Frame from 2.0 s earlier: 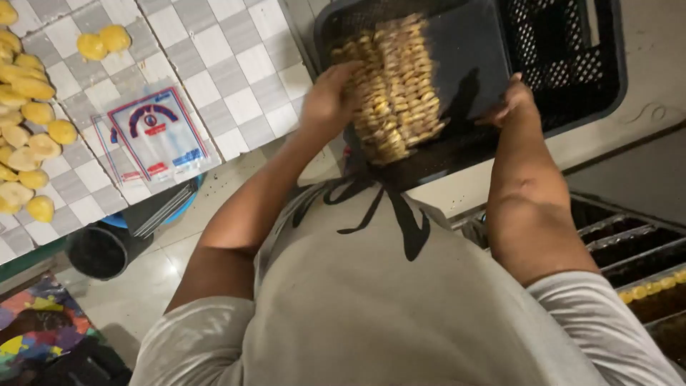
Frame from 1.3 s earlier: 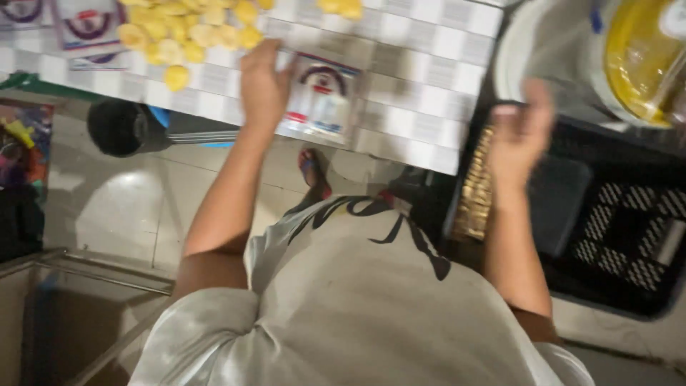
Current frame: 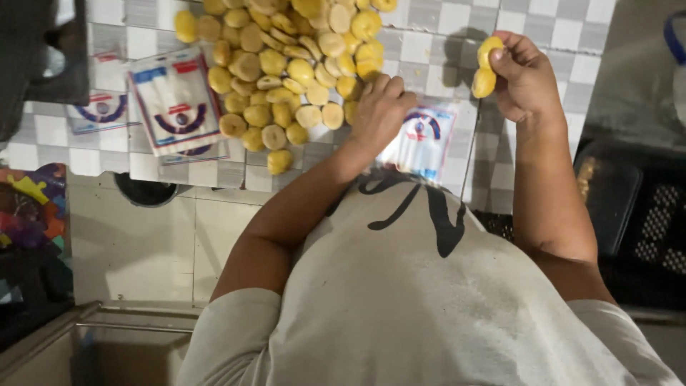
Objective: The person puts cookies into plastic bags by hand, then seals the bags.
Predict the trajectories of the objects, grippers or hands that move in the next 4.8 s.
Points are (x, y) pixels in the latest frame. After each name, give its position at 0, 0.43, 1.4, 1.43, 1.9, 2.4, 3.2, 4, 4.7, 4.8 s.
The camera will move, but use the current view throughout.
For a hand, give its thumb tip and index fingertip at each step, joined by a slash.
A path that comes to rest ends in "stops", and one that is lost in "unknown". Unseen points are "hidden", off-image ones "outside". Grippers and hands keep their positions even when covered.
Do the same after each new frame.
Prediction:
clear printed plastic bag: (421, 139) (426, 145) (425, 155) (427, 155) (433, 141) (432, 136) (426, 138) (454, 69) (452, 89) (453, 84)
pair of yellow cookies: (487, 68) (440, 125) (432, 112) (433, 114) (419, 140) (418, 133) (415, 150) (451, 96) stops
round yellow cookie: hidden hidden hidden hidden outside outside (407, 131) (429, 69) (421, 67) (420, 63)
left hand: (420, 108)/(415, 100) (417, 108)/(413, 101) (421, 129)/(418, 114) (420, 127)/(417, 112) (411, 106)/(423, 104) (411, 95)/(421, 88) (413, 110)/(418, 92) (429, 113)/(428, 113) (426, 78)/(432, 62) (425, 76)/(431, 56)
right hand: (493, 51)/(498, 41) (442, 119)/(445, 103) (437, 118)/(449, 102) (436, 119)/(446, 103) (452, 76)/(455, 75) outside (425, 86)/(423, 88) (449, 101)/(448, 82) (443, 119)/(442, 88) (445, 113)/(450, 79)

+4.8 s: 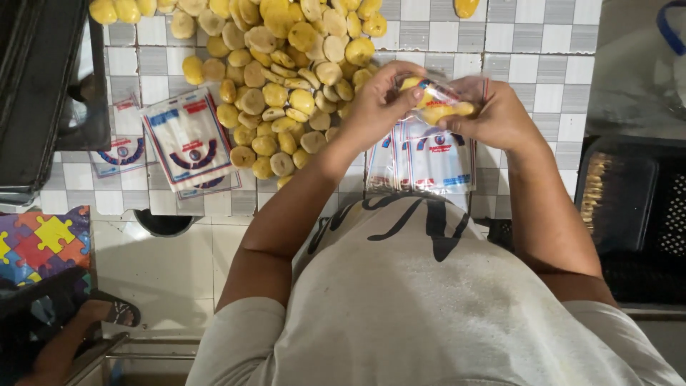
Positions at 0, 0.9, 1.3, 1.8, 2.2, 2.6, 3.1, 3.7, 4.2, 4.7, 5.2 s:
clear printed plastic bag: (448, 99) (432, 118) (431, 116) (424, 124) (446, 57) (444, 47) (445, 43) (448, 43) (447, 64) (443, 56) (442, 59)
pair of yellow cookies: (446, 110) (420, 137) (423, 134) (416, 144) (453, 85) (462, 58) (466, 54) (470, 50) (456, 81) (457, 87) (456, 90)
round yellow cookie: (413, 85) (417, 54) stops
round yellow cookie: (465, 5) (464, 9) (455, 70) (403, 124) (410, 90) (417, 85) (423, 82) (429, 81) (411, 102) (412, 95) (413, 97)
left hand: (419, 96)/(423, 77) (414, 116)/(418, 109) (421, 114)/(419, 100) (413, 108)/(417, 105) (407, 53)/(412, 44) (416, 70)/(420, 59) (422, 76)/(424, 66) (425, 74)/(429, 64) (415, 78)/(413, 83) (412, 75)/(382, 101) (425, 83)/(430, 75)
right hand: (443, 128)/(444, 95) (449, 20)/(468, 3) (461, 78)/(457, 63) (419, 80)/(409, 75) (433, 126)/(422, 98) (432, 94)/(430, 84) (435, 87)/(441, 77) (441, 85)/(445, 71) (439, 119)/(431, 89) (458, 86)/(446, 76) (442, 113)/(450, 67)

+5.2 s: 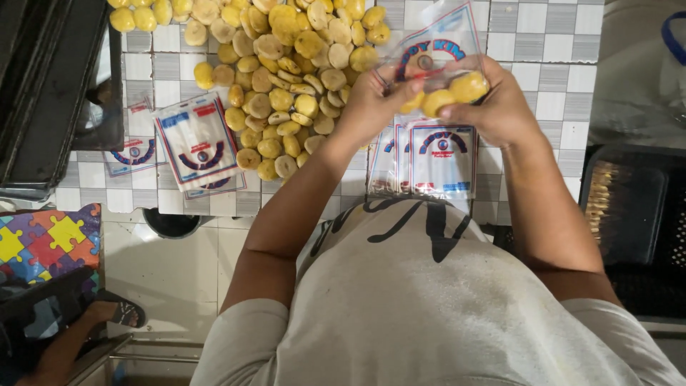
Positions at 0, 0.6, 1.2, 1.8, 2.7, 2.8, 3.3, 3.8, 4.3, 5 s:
clear printed plastic bag: (439, 64) (434, 56) (432, 50) (424, 53) (446, 73) (450, 76) (425, 93) (426, 105) (420, 109) (409, 111)
pair of yellow cookies: (453, 94) (445, 90) (447, 82) (447, 78) (441, 103) (441, 107) (419, 124) (410, 128) (406, 134) (401, 128)
round yellow cookie: (411, 100) (400, 86) (399, 86) (401, 94) (414, 88) (425, 89) (405, 99) (413, 94) (399, 115) (396, 112)
left hand: (423, 87)/(428, 79) (430, 104)/(416, 62) (424, 105)/(409, 62) (398, 78)/(380, 103) (416, 103)/(413, 95) (417, 101)/(416, 108) (419, 103)/(414, 75) (406, 101)/(407, 80) (407, 95)/(406, 97) (405, 111)/(402, 109)
right hand: (441, 117)/(448, 72) (431, 110)/(448, 83) (429, 107)/(454, 59) (436, 103)/(460, 68) (433, 110)/(440, 91) (430, 110)/(435, 91) (416, 109)/(436, 124) (405, 121)/(416, 114) (416, 108)/(419, 122) (399, 143)/(397, 100)

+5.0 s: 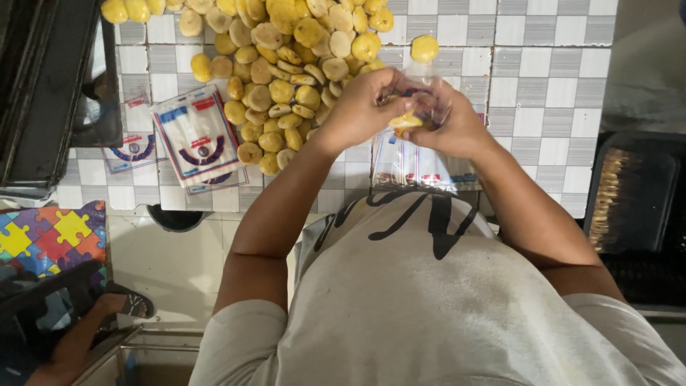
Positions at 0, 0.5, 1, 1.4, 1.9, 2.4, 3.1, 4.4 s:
clear printed plastic bag: (416, 103) (417, 107) (428, 88) (434, 87) (435, 78) (440, 76) (455, 66) (494, 54)
pair of yellow cookies: (407, 121) (425, 120) (447, 106) (453, 104) (456, 101) (456, 105) (472, 99) (494, 82)
round yellow cookie: (402, 105) (400, 102) (411, 98) (412, 106) (413, 117) (418, 112) (432, 111) (446, 97)
left hand: (412, 103)/(408, 101) (415, 110)/(410, 93) (415, 101)/(411, 79) (418, 92)/(421, 72) (420, 101)/(419, 100) (421, 95)/(397, 111) (461, 83)/(450, 85) (475, 105)/(458, 67)
right hand: (405, 137)/(403, 91) (418, 129)/(420, 102) (432, 121)/(437, 73) (441, 119)/(445, 75) (445, 114)/(449, 90) (455, 71)/(449, 83) (473, 57)/(469, 66) (485, 89)/(495, 62)

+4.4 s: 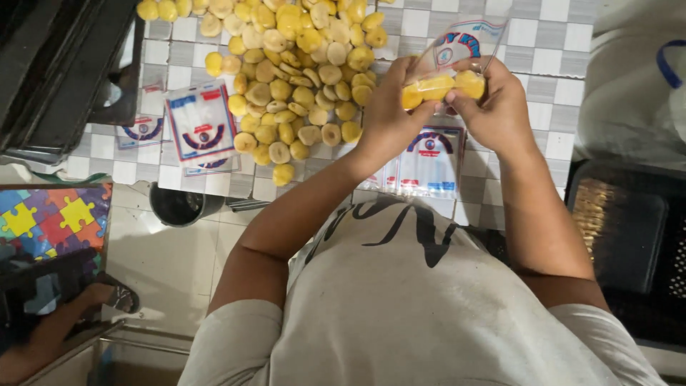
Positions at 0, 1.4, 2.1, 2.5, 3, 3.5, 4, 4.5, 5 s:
clear printed plastic bag: (454, 61) (449, 72) (439, 72) (435, 58) (433, 57) (438, 79) (432, 81) (426, 94) (428, 104)
pair of yellow cookies: (454, 86) (452, 92) (444, 98) (445, 69) (448, 77) (451, 99) (452, 103) (443, 112) (441, 122)
round yellow cookie: (414, 96) (413, 105) (400, 106) (425, 89) (402, 99) (411, 98) (410, 100) (412, 115) (413, 129)
left hand: (436, 103)/(423, 69) (440, 105)/(426, 87) (421, 99)/(415, 99) (422, 104)/(426, 95) (421, 104)/(417, 78) (411, 96)/(402, 83) (428, 116)/(413, 90) (421, 118)/(417, 88) (420, 121)/(417, 114)
right hand: (449, 93)/(457, 69) (452, 106)/(435, 84) (443, 124)/(442, 82) (445, 90)/(446, 67) (441, 95)/(446, 71) (444, 86)/(435, 72) (443, 99)/(438, 84) (431, 91)/(435, 83) (432, 110)/(434, 99)

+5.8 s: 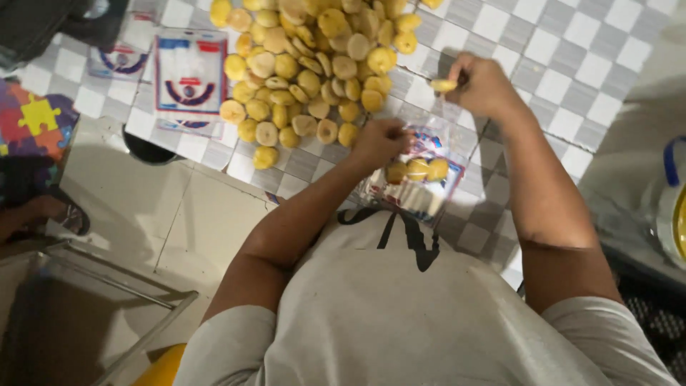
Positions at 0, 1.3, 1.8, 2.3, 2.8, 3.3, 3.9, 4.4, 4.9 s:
clear printed plastic bag: (427, 150) (409, 170) (407, 170) (404, 170) (400, 169) (410, 175) (409, 181) (412, 180) (414, 179)
pair of yellow cookies: (428, 169) (406, 189) (404, 189) (401, 189) (400, 189) (410, 194) (414, 203) (423, 203) (424, 200)
round yellow cookie: (444, 85) (420, 162) (417, 161) (415, 165) (408, 172) (420, 178) (421, 190) hidden hidden
round yellow cookie: (396, 172) (379, 180) (378, 180) (373, 181) (372, 182) (382, 185) (385, 200) (395, 202) (392, 195)
round yellow cookie: (377, 85) (373, 97) (429, 107) (406, 146) (398, 162) (408, 165) (404, 173) (406, 168) hidden
round yellow cookie: hidden hidden (391, 86) (391, 86) (417, 98) (400, 141) (392, 152) (391, 163) (392, 161)
left hand: (412, 139)/(400, 145) (409, 142)/(419, 144) (403, 138)/(416, 138) (398, 132)/(407, 148) (385, 171)/(405, 129) (392, 169)/(399, 113) (391, 160)/(392, 152) (386, 147)/(390, 151) (392, 141)/(389, 146)
right hand: (447, 98)/(452, 84) (377, 103)/(365, 93) (430, 114)/(432, 99) (405, 138)/(407, 134) (413, 105)/(408, 69) (406, 143)/(404, 131) (395, 182)/(395, 135) (398, 186)/(401, 152) (402, 179)/(403, 156)

